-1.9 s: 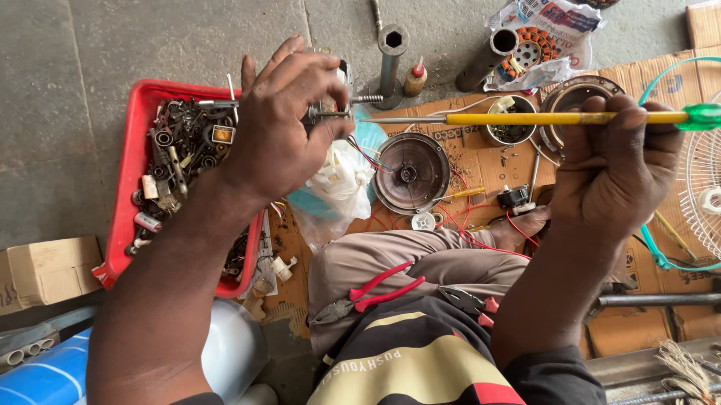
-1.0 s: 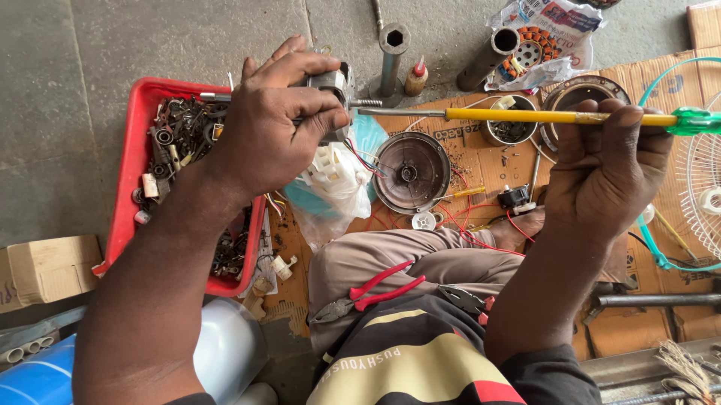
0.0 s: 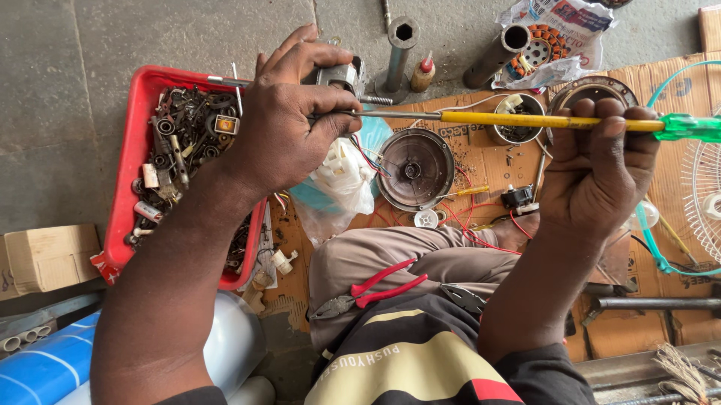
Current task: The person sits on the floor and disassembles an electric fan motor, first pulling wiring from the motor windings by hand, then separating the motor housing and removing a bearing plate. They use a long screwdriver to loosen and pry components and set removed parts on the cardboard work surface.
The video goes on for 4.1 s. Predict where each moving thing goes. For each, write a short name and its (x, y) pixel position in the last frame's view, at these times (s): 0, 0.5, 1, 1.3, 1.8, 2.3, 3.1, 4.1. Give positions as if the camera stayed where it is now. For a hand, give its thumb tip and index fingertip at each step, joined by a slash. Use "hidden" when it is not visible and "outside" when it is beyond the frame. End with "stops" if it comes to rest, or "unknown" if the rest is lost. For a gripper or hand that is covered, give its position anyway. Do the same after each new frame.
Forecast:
long yellow screwdriver with green handle: (557, 121) (559, 113) (549, 105) (553, 90) (559, 80) (557, 78) (529, 84) hidden
left hand: (356, 126)/(355, 115) (365, 115)/(359, 99) (368, 109)/(356, 94) (369, 107)/(353, 93) (367, 106)/(352, 96) (370, 106)/(354, 92) (348, 114)/(345, 98) (377, 80)/(327, 46)
right hand: (618, 127)/(629, 122) (610, 103)/(612, 88) (598, 88)/(589, 82) (588, 90)/(585, 77) (585, 76)/(585, 68) (573, 80)/(582, 58) outside unknown

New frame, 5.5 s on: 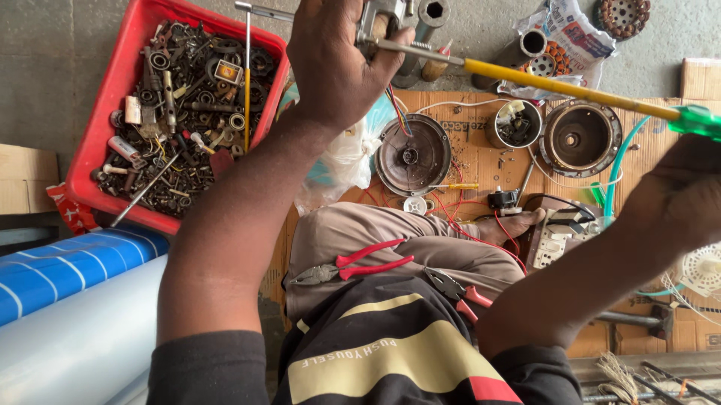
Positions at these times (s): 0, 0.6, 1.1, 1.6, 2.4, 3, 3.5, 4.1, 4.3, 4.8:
grey metal fan motor with shaft: (374, 23) (375, 24) (375, 23) (375, 27) (365, 28) (363, 30) (360, 30) (367, 29) stops
long yellow screwdriver with green handle: (580, 91) (588, 94) (573, 97) (591, 85) (562, 96) (565, 98) (553, 104) (552, 99) (573, 109) (569, 104)
left hand: (409, 31)/outside (405, 27)/outside (406, 30)/(374, 3) (402, 33)/(366, 8) (396, 32)/outside (395, 35)/outside (394, 35)/outside (398, 31)/outside stops

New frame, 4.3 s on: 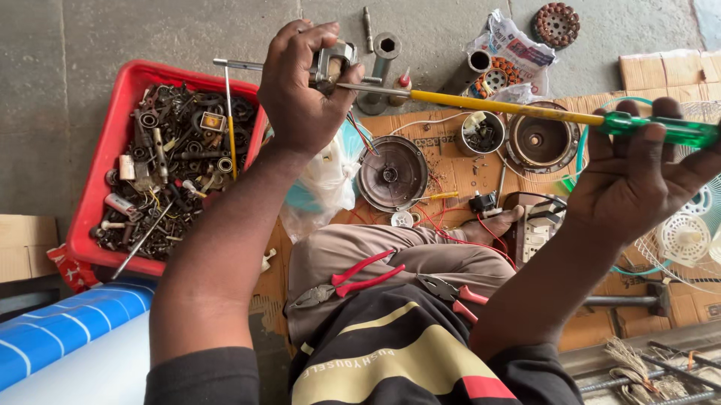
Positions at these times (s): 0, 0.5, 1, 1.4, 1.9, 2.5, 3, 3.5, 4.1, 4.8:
long yellow screwdriver with green handle: (518, 109) (514, 106) (517, 104) (508, 110) (491, 107) (507, 107) (504, 106) (507, 104) (489, 102) (492, 103)
right hand: (655, 130)/outside (646, 127)/(705, 124) (655, 127)/(681, 123) (667, 129)/(693, 119) (691, 139)/(715, 117) (659, 136)/outside (643, 126)/(700, 121) (693, 134)/(682, 138) (673, 127)/(710, 107) (679, 129)/outside

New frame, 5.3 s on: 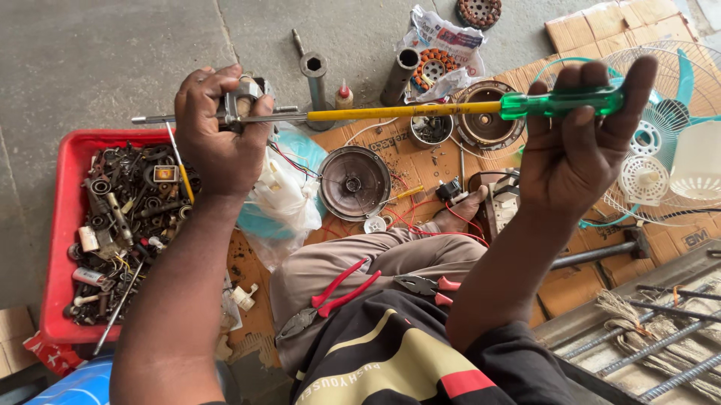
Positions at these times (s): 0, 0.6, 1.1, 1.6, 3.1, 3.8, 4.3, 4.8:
long yellow screwdriver with green handle: (417, 110) (413, 102) (402, 112) (405, 109) (428, 100) (425, 99) (412, 97) (416, 111)
right hand: (586, 103)/(629, 68) (578, 83)/(614, 48) (577, 87)/(612, 55) (552, 114)/(620, 73) (539, 82)/(609, 62) (555, 88)/(616, 69) (582, 83)/(616, 58) (568, 104)/(610, 76)

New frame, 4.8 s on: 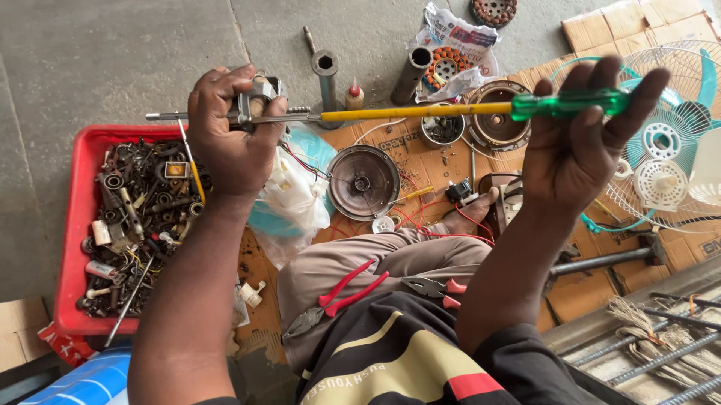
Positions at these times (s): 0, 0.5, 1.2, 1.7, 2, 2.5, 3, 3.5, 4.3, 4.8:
long yellow screwdriver with green handle: (428, 111) (423, 107) (435, 122) (423, 163) (416, 169) (417, 168) (417, 178) (422, 175) (419, 175) (425, 168)
left hand: (281, 104)/(248, 89) (281, 101)/(247, 88) (280, 105)/(230, 73) (284, 112)/(226, 71) (284, 117)/(207, 71) (288, 113)/(203, 72) (283, 114)/(208, 79) (277, 112)/(212, 99) (280, 117)/(217, 107) (281, 115)/(218, 105)
right hand: (587, 107)/(631, 78) (574, 95)/(616, 67) (568, 120)/(572, 111) (533, 189)/(538, 194) (507, 223)/(520, 195) (512, 226)/(530, 201) (509, 241)/(520, 215) (514, 226)/(520, 219) (509, 221)/(522, 216) (512, 222)/(532, 205)

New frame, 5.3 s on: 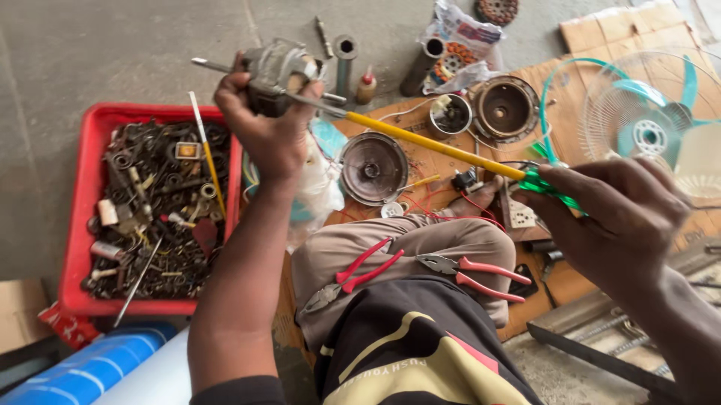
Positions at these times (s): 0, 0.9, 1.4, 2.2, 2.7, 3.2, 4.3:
long yellow screwdriver with green handle: (442, 147) (433, 163) (441, 160) (449, 152) (449, 153) (446, 157) (443, 165)
right hand: (525, 197)/(543, 176) (521, 210)/(528, 189) (533, 202)/(537, 193) (527, 206)/(542, 182) (535, 202)/(545, 177) (537, 201)/(544, 187) (528, 191)/(513, 186)

